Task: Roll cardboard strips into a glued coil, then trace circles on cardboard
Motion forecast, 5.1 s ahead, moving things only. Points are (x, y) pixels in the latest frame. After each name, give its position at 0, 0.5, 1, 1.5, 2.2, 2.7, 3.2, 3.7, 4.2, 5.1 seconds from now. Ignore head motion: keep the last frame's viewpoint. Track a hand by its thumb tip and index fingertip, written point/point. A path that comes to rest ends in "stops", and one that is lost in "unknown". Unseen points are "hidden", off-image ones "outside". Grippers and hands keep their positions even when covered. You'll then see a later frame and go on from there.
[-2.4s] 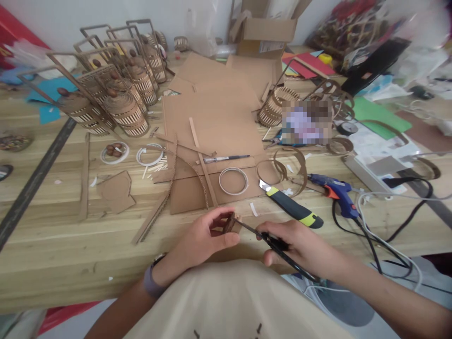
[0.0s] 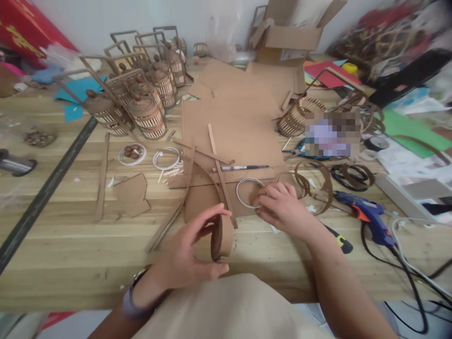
rolled cardboard coil: (222, 237) (240, 243) (237, 255) (230, 241) (236, 246) (240, 262) (239, 238) (247, 239) (246, 238) (251, 247)
thin white tape roll: (250, 193) (243, 197) (236, 206) (220, 200) (226, 202) (238, 208) (252, 198) stops
small white piece of tape: hidden hidden hidden hidden hidden hidden (290, 204) (271, 250) (264, 249) (264, 257)
left hand: (228, 265)/(225, 210) (240, 266)/(251, 226) (239, 275)/(246, 230) (232, 256)/(235, 219) (233, 260)/(239, 223) (242, 282)/(247, 233) (247, 255)/(247, 215) (252, 257)/(253, 216) (253, 257)/(253, 215) (261, 272)/(257, 225)
right hand: (259, 208)/(256, 208) (261, 210)/(255, 212) (261, 210)/(258, 191) (267, 196)/(256, 187) (253, 201)/(249, 203) unknown

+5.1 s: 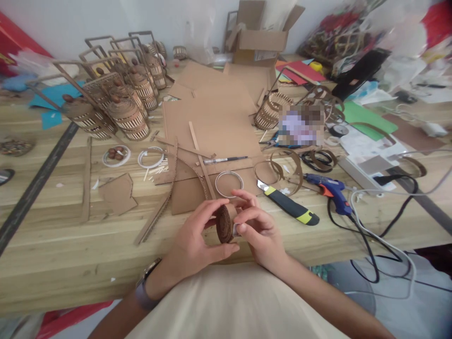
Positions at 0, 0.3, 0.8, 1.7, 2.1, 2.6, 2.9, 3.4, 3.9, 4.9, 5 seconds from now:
rolled cardboard coil: (226, 223) (224, 225) (223, 227) (231, 238) (227, 231) (221, 225) (221, 226) (223, 230) stops
small white piece of tape: (235, 229) (234, 228) (234, 228) (241, 238) (238, 236) (234, 227) (233, 228) (234, 231) (234, 229) (236, 232) (237, 232)
left hand: (236, 244)/(231, 204) (229, 240)/(228, 206) (225, 235)/(228, 205) (239, 259)/(237, 216) (232, 244)/(230, 211) (221, 227)/(223, 204) (220, 229)/(222, 207) (222, 232)/(225, 209) stops
right hand: (236, 225)/(234, 227) (233, 230)/(234, 229) (232, 233)/(229, 212) (239, 246)/(239, 231) (241, 216)/(243, 222) (233, 222)/(240, 230) (232, 223)/(242, 231) (233, 228)/(243, 233) (235, 227)/(245, 234) (239, 231)/(242, 235) (239, 231)/(242, 235)

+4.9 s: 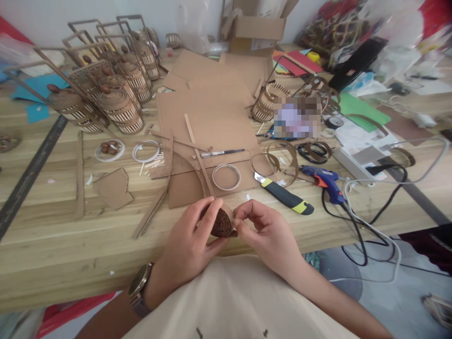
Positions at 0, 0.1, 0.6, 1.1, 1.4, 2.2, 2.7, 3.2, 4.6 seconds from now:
rolled cardboard coil: (222, 221) (222, 221) (219, 216) (218, 213) (216, 211) (208, 210) (212, 212) (216, 215) (199, 241)
small white piece of tape: (234, 222) (234, 222) (231, 216) (231, 214) (231, 213) (301, 176) hidden hidden hidden
left hand: (221, 226)/(223, 201) (220, 225)/(222, 201) (215, 218)/(217, 198) (215, 213)/(221, 198) (216, 214)/(215, 193) (216, 218)/(206, 192) (221, 223)/(212, 192) (220, 225)/(218, 195) (203, 268)/(211, 220)
right hand: (236, 221)/(239, 225) (236, 221)/(240, 224) (238, 214)/(233, 215) (235, 214)/(234, 218) (236, 211)/(235, 216) (307, 175)/(304, 174) (240, 220)/(236, 217) (230, 218)/(239, 223) (162, 193)/(167, 196)

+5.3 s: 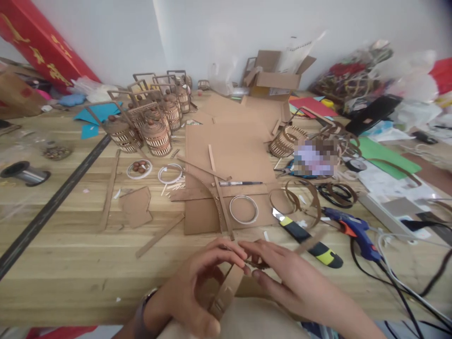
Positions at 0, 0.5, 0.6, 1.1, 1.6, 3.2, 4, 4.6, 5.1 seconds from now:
rolled cardboard coil: (227, 292) (219, 258) (225, 260) (232, 271) (231, 272) (232, 271) (235, 270) (247, 217) (279, 188)
long corrugated cardboard strip: (282, 256) (273, 234) (275, 248) (284, 258) (284, 261) (261, 248) (259, 240) (299, 261) (328, 249)
left hand: outside/(245, 269) (216, 247)/(239, 246) (224, 254)/(243, 250) (231, 275)/(253, 267) (240, 267)/(250, 275) (237, 322)/(241, 231) (238, 319)/(244, 226) (238, 194)/(258, 214) (287, 142)/(289, 143)
right hand: (256, 267)/(237, 255) (267, 246)/(247, 232) (263, 252)/(243, 237) (251, 266)/(229, 254) (248, 271)/(230, 260) (257, 268)/(247, 264) (256, 259)/(251, 258) (261, 214)/(252, 207) (294, 189)/(296, 191)

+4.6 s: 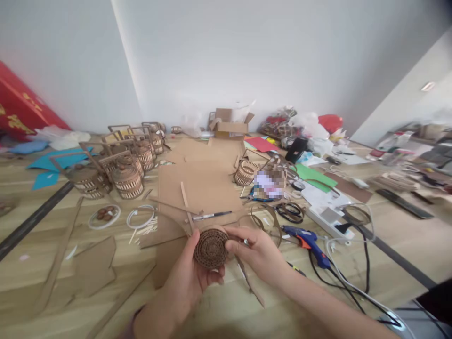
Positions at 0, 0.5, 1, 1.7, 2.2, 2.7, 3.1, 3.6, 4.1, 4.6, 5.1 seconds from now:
rolled cardboard coil: (212, 249) (239, 216) (244, 218) (213, 183) (213, 185) (211, 186) (224, 209) (211, 304) (202, 309) (149, 303) (136, 309)
long corrugated cardboard strip: (246, 278) (270, 262) (278, 267) (233, 213) (235, 215) (231, 217) (259, 242) (265, 267) (239, 258) (152, 246) (155, 253)
open cardboard basket with handle: (245, 172) (245, 172) (245, 174) (209, 191) stops
straight cardboard strip: (188, 209) (188, 209) (188, 209) (188, 209) (188, 209) (188, 209) (188, 209) (188, 209) (188, 209) (185, 227) (190, 228)
short cardboard strip: (175, 207) (175, 207) (175, 207) (175, 207) (175, 207) (175, 207) (175, 207) (175, 207) (175, 207) (169, 208) (167, 197)
curved cardboard strip: (181, 228) (181, 228) (181, 228) (181, 228) (181, 228) (181, 228) (181, 228) (181, 228) (181, 228) (182, 234) (188, 237)
left hand: (202, 227)/(223, 243) (237, 177)/(240, 178) (261, 159)/(260, 152) (216, 172)/(212, 167) (216, 176)/(213, 169) (217, 175)/(213, 170) (211, 190)/(208, 185) unknown
right hand: (222, 242)/(216, 237) (247, 215)/(253, 216) (254, 215)/(258, 219) (219, 180)/(220, 184) (219, 182)/(219, 181) (216, 181)/(217, 180) (234, 208)/(240, 211) (225, 334)/(220, 330) outside (196, 223)/(194, 222) (185, 215)/(187, 222)

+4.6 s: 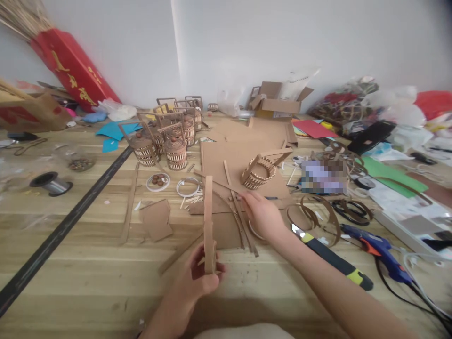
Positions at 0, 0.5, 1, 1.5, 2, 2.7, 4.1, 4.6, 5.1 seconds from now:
rolled cardboard coil: (210, 262) (200, 264) (226, 264) (257, 263) (256, 264) (282, 301) hidden hidden (252, 270)
long corrugated cardboard strip: (208, 215) (211, 222) (223, 221) (278, 235) (285, 243) (369, 333) hidden hidden (262, 247)
short cardboard strip: (219, 184) (217, 173) (233, 205) stops
left hand: (219, 276)/(215, 248) (201, 291)/(207, 250) (236, 287)/(229, 251) (274, 290)/(255, 247) (276, 286)/(258, 245) outside/(287, 267) unknown
right hand: (245, 203)/(240, 202) (232, 193)/(232, 200) (245, 218)/(241, 221) (271, 272)/(261, 260) (267, 267)/(263, 265) (225, 237)/(223, 239) unknown

